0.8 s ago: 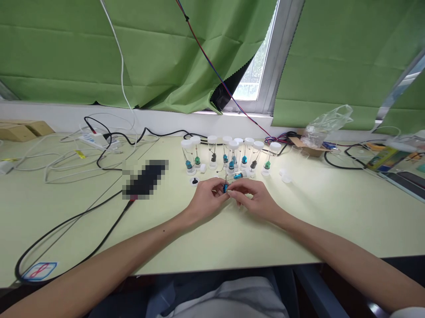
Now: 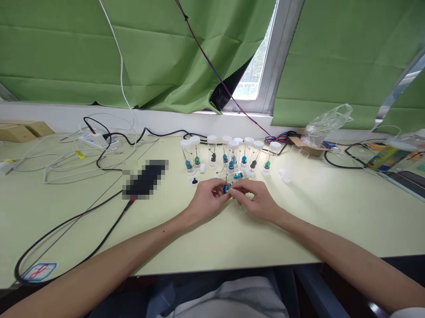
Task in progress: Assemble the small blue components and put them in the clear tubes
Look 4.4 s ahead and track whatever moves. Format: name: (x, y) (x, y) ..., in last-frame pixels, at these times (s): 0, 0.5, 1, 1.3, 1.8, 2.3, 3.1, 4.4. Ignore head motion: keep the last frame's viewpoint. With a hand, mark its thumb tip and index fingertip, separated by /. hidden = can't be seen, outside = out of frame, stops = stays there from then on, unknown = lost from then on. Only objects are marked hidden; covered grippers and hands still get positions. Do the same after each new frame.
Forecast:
right hand: (232, 191)/(230, 196) (234, 188)/(231, 195) (237, 185)/(230, 188) (238, 186)/(229, 187) (238, 187)/(227, 191) (237, 189)/(227, 194) (235, 192)/(225, 196) (233, 193)/(223, 195)

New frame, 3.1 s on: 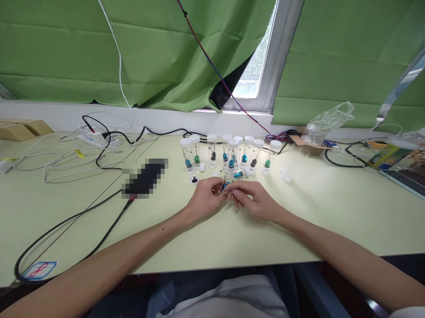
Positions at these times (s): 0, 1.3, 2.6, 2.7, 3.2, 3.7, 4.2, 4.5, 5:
right hand: (235, 191)/(224, 195) (233, 192)/(222, 194) (233, 195)/(221, 197) (233, 194)/(221, 196) (230, 196)/(224, 194) (230, 192)/(231, 196) (233, 189)/(231, 192) (236, 185)/(231, 189) (236, 183)/(232, 186)

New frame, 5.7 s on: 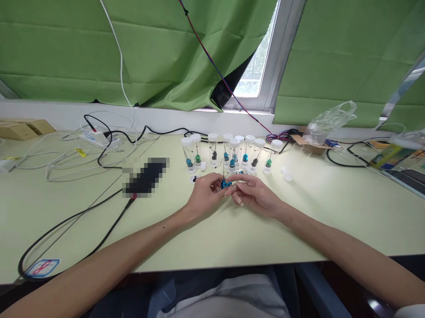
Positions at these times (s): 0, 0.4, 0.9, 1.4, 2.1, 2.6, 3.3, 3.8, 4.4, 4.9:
small L-shaped hex key: (230, 185) (228, 183) (227, 183) (228, 182) (229, 183) (229, 183) (228, 185) (227, 195) stops
thin metal probe rod: (224, 171) (223, 169) (221, 171) (219, 170) (221, 170) (220, 170) (218, 167) (220, 168) (225, 171) (232, 178)
left hand: (229, 187)/(225, 188) (227, 184)/(225, 183) (226, 184)/(222, 184) (226, 184)/(221, 183) (227, 184)/(222, 183) (227, 184)/(222, 184) (224, 181)/(221, 180) (226, 182)/(224, 180) (228, 185)/(226, 181) (230, 193)/(232, 188)
right hand: (237, 184)/(228, 181) (236, 186)/(230, 183) (235, 181)/(232, 182) (233, 185)/(232, 184) (235, 185)/(237, 192) (234, 185)/(235, 191) (233, 189)/(234, 194) (232, 198)/(235, 204) (233, 196)/(233, 200) (233, 184)/(233, 184)

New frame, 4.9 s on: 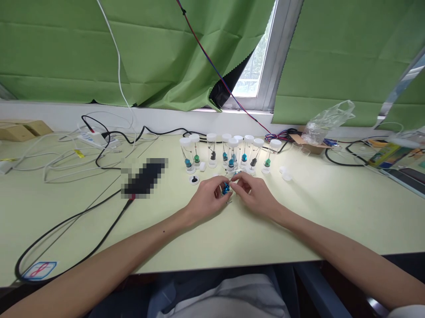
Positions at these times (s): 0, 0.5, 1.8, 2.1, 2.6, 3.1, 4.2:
small blue metal component: (226, 189) (228, 193) (235, 195) (238, 200) (213, 166) (216, 169) (219, 175)
left hand: (229, 193)/(231, 188) (232, 196)/(233, 192) (229, 200)/(237, 203) (228, 195)/(238, 198) (216, 169)/(217, 165) (218, 172)/(218, 169) (221, 177)/(222, 174)
right hand: (232, 184)/(231, 184) (233, 185)/(234, 189) (234, 182)/(236, 191) (236, 178)/(239, 188) (248, 166)/(252, 174) (242, 187)/(251, 188) (247, 186)/(253, 189)

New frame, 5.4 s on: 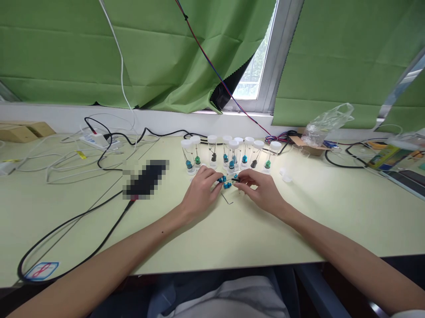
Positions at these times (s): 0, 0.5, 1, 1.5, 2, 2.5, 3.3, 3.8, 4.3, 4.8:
small blue metal component: (222, 179) (224, 184) (226, 186) stops
left hand: (221, 182)/(225, 180) (224, 184)/(229, 184) (224, 187)/(229, 187) (222, 186)/(227, 189) (226, 189)/(228, 188) stops
right hand: (235, 184)/(238, 181) (234, 186)/(235, 183) (233, 188)/(233, 185) (232, 190)/(233, 186) (232, 187)/(233, 188) (233, 184)/(235, 185) (233, 186)/(235, 186) (234, 182)/(242, 195) (233, 188)/(233, 182) (233, 185)/(234, 188)

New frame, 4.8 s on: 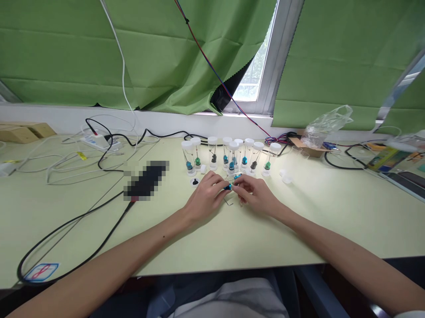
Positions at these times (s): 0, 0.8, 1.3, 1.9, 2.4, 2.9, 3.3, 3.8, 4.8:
right hand: (233, 187)/(234, 189) (233, 188)/(232, 188) (233, 188)/(234, 191) (233, 186)/(237, 196) (232, 191)/(233, 189) (232, 186)/(239, 197) (235, 182)/(238, 194) (234, 187)/(235, 188) (233, 188)/(234, 186)

